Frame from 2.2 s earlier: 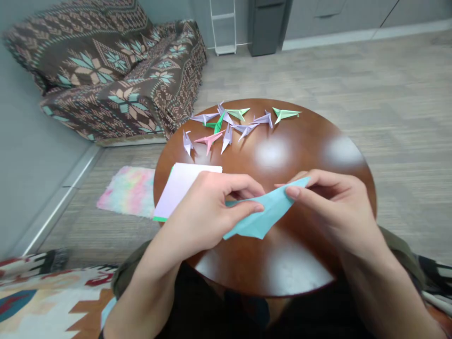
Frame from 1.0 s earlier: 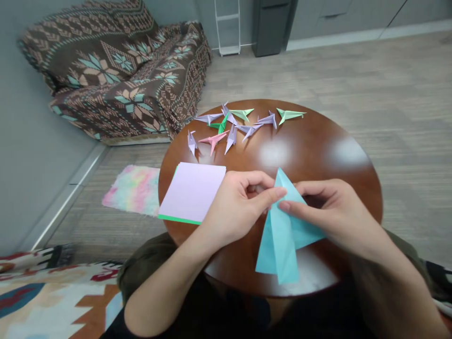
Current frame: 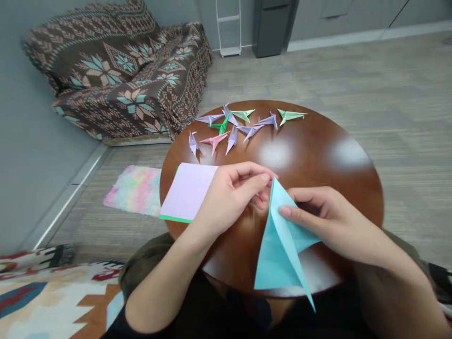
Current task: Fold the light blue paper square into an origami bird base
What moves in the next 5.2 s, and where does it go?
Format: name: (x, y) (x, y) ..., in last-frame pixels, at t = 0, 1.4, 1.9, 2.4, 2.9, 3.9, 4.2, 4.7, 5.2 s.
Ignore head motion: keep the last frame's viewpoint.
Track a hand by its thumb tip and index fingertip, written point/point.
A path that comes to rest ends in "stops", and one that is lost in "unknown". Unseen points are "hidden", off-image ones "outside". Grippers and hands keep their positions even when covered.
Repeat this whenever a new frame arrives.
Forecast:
light blue origami paper: (284, 240) (293, 246) (296, 247) (289, 242) (287, 239) (291, 228) (292, 229) (292, 229) (290, 234)
left hand: (280, 177)/(278, 184) (292, 198)/(279, 194) (286, 186)/(277, 189) (289, 196)/(277, 195) (287, 190)/(275, 194) (296, 204)/(283, 209) (294, 203)/(280, 211) (299, 201)/(282, 208) (293, 191)/(277, 197)

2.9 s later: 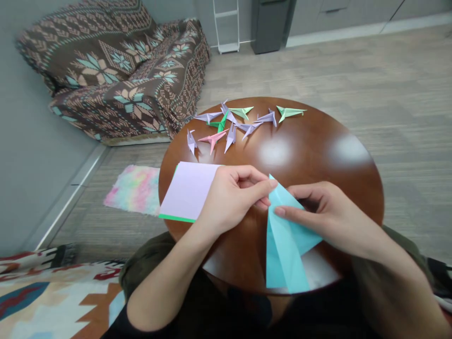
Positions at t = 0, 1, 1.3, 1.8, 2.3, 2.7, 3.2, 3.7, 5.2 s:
light blue origami paper: (287, 236) (291, 226) (292, 226) (292, 226) (289, 231) (286, 238) (284, 223) (283, 220) (290, 253)
left hand: (286, 188)/(274, 191) (295, 201)/(282, 207) (293, 200)/(280, 208) (299, 198)/(281, 205) (292, 188)/(277, 195) (261, 159)/(257, 167) (287, 190)/(276, 192) (293, 202)/(277, 202) (259, 212)/(258, 214)
right hand: (270, 219)/(273, 220) (276, 208)/(279, 216) (274, 208)/(277, 214) (275, 212)/(273, 212) (274, 219)/(281, 222) (270, 224)/(279, 231) (273, 216)/(273, 215) (274, 212)/(275, 213) (273, 240)/(289, 247)

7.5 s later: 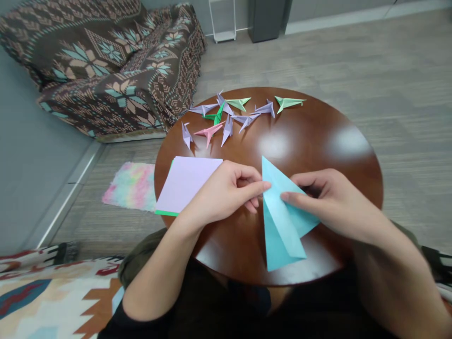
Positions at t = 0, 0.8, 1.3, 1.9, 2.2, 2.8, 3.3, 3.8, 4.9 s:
light blue origami paper: (284, 216) (285, 209) (286, 209) (287, 211) (287, 212) (285, 203) (281, 196) (273, 192) (316, 172)
left hand: (275, 194)/(262, 200) (275, 198)/(270, 201) (281, 198)/(271, 203) (285, 204)/(269, 208) (283, 206)/(269, 210) (293, 189)/(268, 191) (263, 187)/(246, 180) (259, 189)/(250, 174) (260, 170)/(272, 164)
right hand: (278, 204)/(285, 209) (279, 199)/(286, 205) (277, 200)/(283, 207) (278, 201)/(284, 210) (278, 201)/(284, 210) (276, 184)/(298, 202) (295, 179)/(318, 196) (287, 172)/(304, 189) (253, 217)/(248, 203)

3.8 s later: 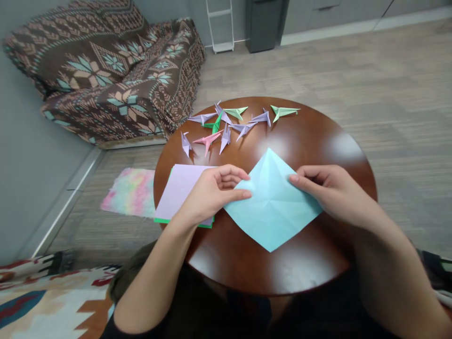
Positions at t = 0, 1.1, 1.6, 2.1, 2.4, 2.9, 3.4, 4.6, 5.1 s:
light blue origami paper: (270, 200) (310, 181) (264, 185) (260, 176) (260, 172) (254, 179) (245, 172) (258, 176) (255, 177)
left hand: (256, 197)/(248, 182) (256, 179)/(268, 173) (242, 169)/(241, 171) (243, 171)/(220, 141) (247, 177)/(238, 177) (252, 175)/(249, 171) (248, 173)/(226, 143) (256, 218)/(267, 163) (258, 193)/(253, 183)
right hand: (282, 180)/(300, 197) (250, 225)/(245, 212) (273, 206)/(266, 199) (287, 176)/(289, 164) (291, 170)/(297, 168) (287, 175)/(296, 170) (271, 197)/(270, 178) (288, 178)/(284, 177) (273, 199)/(266, 186)

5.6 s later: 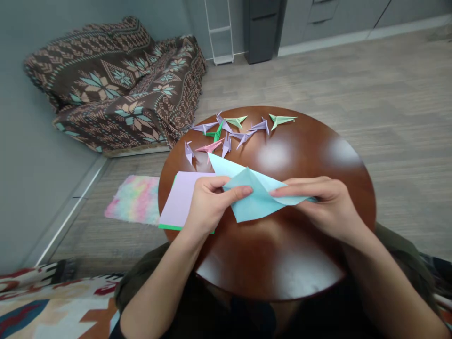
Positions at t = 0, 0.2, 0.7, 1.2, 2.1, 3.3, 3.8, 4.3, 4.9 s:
light blue origami paper: (256, 190) (249, 186) (244, 182) (244, 183) (262, 213) (270, 209) (268, 209) (269, 209) (278, 217)
left hand: (251, 190)/(246, 191) (244, 179)/(238, 183) (242, 177)/(232, 177) (245, 181)/(232, 191) (265, 213)/(256, 215) (275, 202)/(262, 206) (271, 202)/(262, 197) (278, 203)/(268, 196) (294, 200)/(283, 203)
right hand: (282, 197)/(270, 198) (277, 200)/(276, 196) (282, 187)/(282, 184) (274, 198)/(277, 192) (283, 207)/(287, 212) (271, 198)/(277, 205) (280, 188)/(286, 198) (276, 197)/(276, 195) (275, 208)/(277, 206)

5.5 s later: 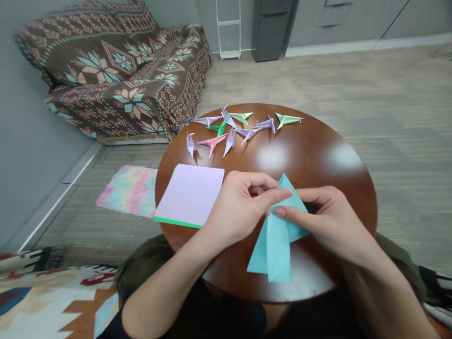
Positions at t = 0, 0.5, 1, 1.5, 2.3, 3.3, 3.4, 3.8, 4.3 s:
light blue origami paper: (280, 232) (283, 233) (286, 231) (288, 229) (283, 233) (295, 248) (296, 250) (296, 253) (291, 247)
left hand: (301, 197)/(288, 203) (300, 198)/(287, 202) (295, 196)/(281, 201) (293, 203)/(279, 206) (298, 189)/(277, 202) (288, 181)/(278, 189) (289, 184)/(278, 189) (284, 189)/(277, 190) (293, 193)/(280, 191)
right hand: (270, 220)/(265, 206) (273, 220)/(267, 208) (275, 219)/(272, 213) (277, 218)/(277, 219) (270, 221)/(269, 221) (279, 232)/(295, 238) (279, 232)/(297, 239) (279, 235)/(299, 243) (276, 230)/(287, 236)

